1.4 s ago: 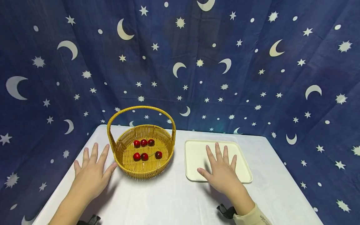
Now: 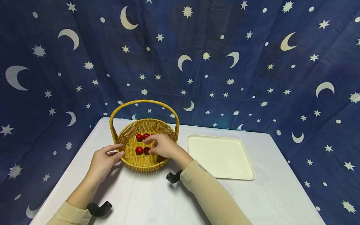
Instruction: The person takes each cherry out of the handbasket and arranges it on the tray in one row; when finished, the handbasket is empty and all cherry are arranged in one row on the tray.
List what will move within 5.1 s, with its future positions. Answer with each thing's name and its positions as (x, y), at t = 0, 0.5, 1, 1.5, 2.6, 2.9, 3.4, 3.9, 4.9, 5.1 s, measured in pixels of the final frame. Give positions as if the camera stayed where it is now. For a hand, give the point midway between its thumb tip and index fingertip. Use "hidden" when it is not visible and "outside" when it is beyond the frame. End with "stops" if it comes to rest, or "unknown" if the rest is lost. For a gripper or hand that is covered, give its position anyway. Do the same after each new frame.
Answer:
red cherry: (147, 151) (146, 153) (144, 152) (160, 147) (191, 149) stops
right hand: (147, 149) (145, 155) (143, 155) (159, 149) (193, 150) (190, 146) (164, 149) (141, 149) (138, 158) (137, 154)

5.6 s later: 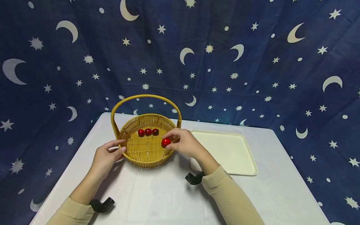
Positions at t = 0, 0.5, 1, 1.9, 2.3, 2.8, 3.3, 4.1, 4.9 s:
red cherry: (166, 142) (200, 143) stops
dark red cherry: (164, 144) (164, 144) (164, 144) (164, 144) (164, 144) (164, 144) (154, 145) stops
right hand: (165, 144) (200, 145) (202, 145) (201, 137) (177, 140) (158, 138) (153, 140) (150, 149) (152, 147)

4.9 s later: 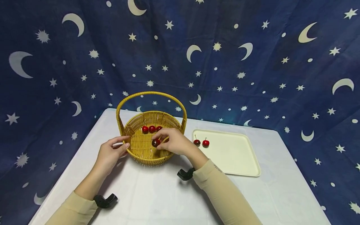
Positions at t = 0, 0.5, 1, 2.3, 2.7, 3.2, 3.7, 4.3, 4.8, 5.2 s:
dark red cherry: (156, 143) (201, 144) (216, 146) hidden (215, 146) stops
red cherry: (159, 129) (159, 129) (159, 129) (159, 129) (159, 129) (159, 129) (159, 130) (155, 136) (152, 136) (150, 135)
right hand: (155, 144) (201, 145) (216, 147) (192, 142) (168, 136) (158, 128) (159, 130) (155, 138) (151, 139) (150, 137)

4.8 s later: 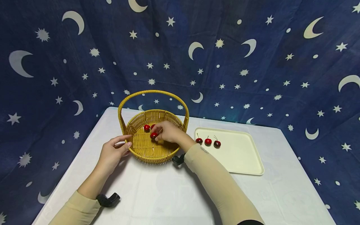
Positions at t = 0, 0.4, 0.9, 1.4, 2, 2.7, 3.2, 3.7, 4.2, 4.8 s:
red cherry: (154, 135) (152, 134) (177, 138) (213, 142) (227, 145) stops
right hand: (153, 138) (152, 136) (177, 140) (213, 144) (228, 147) (229, 144) (228, 146) (227, 145) (230, 142) (202, 139)

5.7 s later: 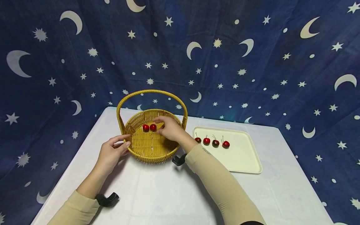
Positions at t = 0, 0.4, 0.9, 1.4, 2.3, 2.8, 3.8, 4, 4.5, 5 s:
red cherry: (153, 128) (152, 128) (151, 137) (150, 135) (193, 145) (232, 143) stops
right hand: (155, 127) (153, 129) (151, 138) (149, 138) (194, 146) (232, 144) (238, 145) (239, 142) (205, 144) (162, 132)

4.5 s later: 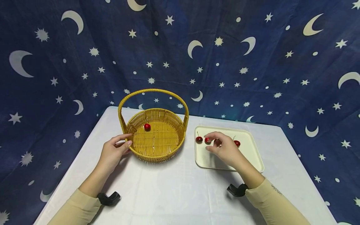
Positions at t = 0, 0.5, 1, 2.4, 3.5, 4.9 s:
red cherry: (147, 127) (147, 127) (147, 127) (148, 127) (162, 134) (246, 145)
right hand: (207, 143) (163, 131) (148, 127) (146, 128) (160, 137) (245, 146)

